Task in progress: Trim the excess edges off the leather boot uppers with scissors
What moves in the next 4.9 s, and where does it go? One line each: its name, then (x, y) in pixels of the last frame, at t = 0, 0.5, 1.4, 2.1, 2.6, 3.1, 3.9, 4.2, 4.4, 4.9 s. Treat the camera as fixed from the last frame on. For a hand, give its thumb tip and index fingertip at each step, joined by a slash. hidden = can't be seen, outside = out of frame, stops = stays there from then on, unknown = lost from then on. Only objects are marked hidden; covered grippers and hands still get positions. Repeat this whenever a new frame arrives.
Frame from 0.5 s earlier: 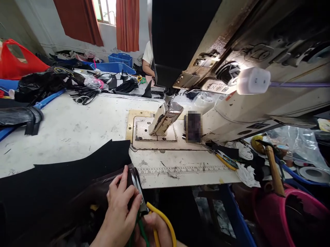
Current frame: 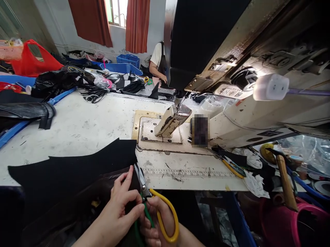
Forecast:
scissors with yellow and green handles: (147, 198) (155, 194) (184, 188) (189, 176) (185, 173) (180, 171) (175, 172) (175, 173) (174, 173) (168, 173)
black leather boot upper: (77, 196) (96, 192) (129, 186) (131, 189) (129, 188) (130, 184) (131, 181) (131, 180) (129, 183) (129, 184)
left hand: (141, 202)/(139, 214) (135, 173)/(135, 163) (161, 165)/(158, 168) (157, 164)/(157, 167) (158, 165)/(157, 169) (158, 166)/(157, 170) (159, 166)/(158, 170) (159, 165)/(158, 169) stops
right hand: (149, 198)/(143, 219) (156, 197)/(153, 215) (192, 196)/(195, 190) (194, 180)/(197, 175) (194, 176)/(197, 171) (191, 174)/(191, 169) (183, 176)/(182, 170) (181, 177)/(180, 170) (180, 175)/(180, 170) (178, 176)/(175, 169)

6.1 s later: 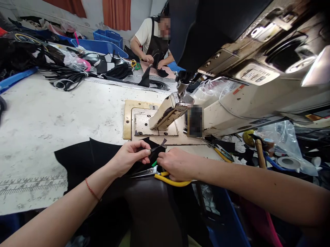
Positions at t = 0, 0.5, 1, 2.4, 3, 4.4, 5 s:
scissors with yellow and green handles: (155, 171) (156, 171) (164, 166) (152, 170) (153, 172) (168, 174) (165, 173)
black leather boot upper: (131, 192) (133, 193) (134, 191) (134, 194) (134, 195) (144, 196) (142, 193)
left hand: (154, 151)/(150, 152) (153, 149)/(149, 149) (150, 143)/(145, 144) (145, 139)/(143, 140) (144, 140)/(143, 140) (140, 171)/(132, 173) (137, 170)/(131, 174)
right hand: (167, 173)/(163, 166) (166, 171)/(162, 165) (173, 170)/(174, 168) (166, 165)/(162, 163) (165, 172)/(163, 168) (177, 178)/(175, 171) (176, 174)/(172, 170)

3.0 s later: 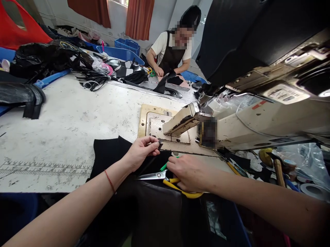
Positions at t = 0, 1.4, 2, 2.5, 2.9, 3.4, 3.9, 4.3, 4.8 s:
scissors with yellow and green handles: (164, 176) (178, 180) (175, 179) (172, 180) (171, 180) (169, 179) (156, 177) (158, 177) (164, 174)
black leather boot upper: (144, 196) (152, 199) (151, 196) (150, 197) (150, 201) (150, 200) (149, 202) (145, 199) (147, 205)
left hand: (161, 143)/(158, 144) (153, 173)/(146, 173) (151, 171)/(145, 174) (153, 171)/(146, 174) (153, 172)/(145, 173) (152, 171)/(143, 172) (151, 158)/(143, 161) (124, 148)/(113, 133) (134, 186)/(133, 179)
right hand: (177, 178)/(174, 174) (188, 186)/(186, 179) (187, 182)/(182, 177) (184, 182)/(180, 178) (181, 183)/(179, 178) (178, 184)/(176, 176) (167, 181)/(165, 174) (168, 182)/(166, 175) (177, 178)/(173, 174)

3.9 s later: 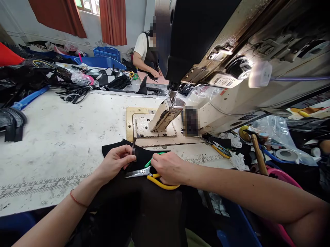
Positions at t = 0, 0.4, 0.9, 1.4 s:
scissors with yellow and green handles: (148, 172) (150, 172) (155, 167) (154, 166)
left hand: (137, 155)/(131, 159) (110, 150)/(99, 139) (122, 180)/(123, 176) (119, 182)/(123, 178)
right hand: (158, 173)/(156, 167) (159, 174)/(157, 168) (167, 169)/(162, 165) (162, 165)/(160, 165)

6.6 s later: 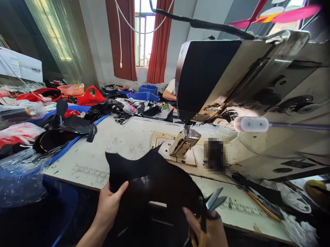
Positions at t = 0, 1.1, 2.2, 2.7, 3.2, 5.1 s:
scissors with yellow and green handles: (205, 214) (242, 198) outside outside (190, 239) (175, 243)
black leather boot upper: (152, 192) (151, 176) (149, 174) (152, 171) (152, 172) (155, 174)
left hand: (127, 179)/(124, 174) (157, 193)/(143, 173) (148, 202)/(156, 203) (157, 197)/(157, 193) (156, 196)/(153, 196) (152, 210)/(150, 207)
right hand: (183, 206)/(185, 202) (219, 204)/(221, 198) outside (186, 237)/outside (186, 229)/outside (169, 234)/outside

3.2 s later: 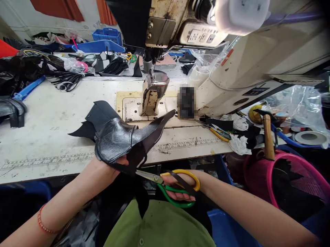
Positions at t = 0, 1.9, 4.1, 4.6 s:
scissors with yellow and green handles: (162, 181) (149, 189) (131, 185) (123, 186)
left hand: (126, 160)/(125, 161) (124, 173)/(123, 171) unknown
right hand: (158, 175)/(175, 197) (143, 185)/(158, 211) (122, 176)/(137, 202) (116, 173)/(131, 196)

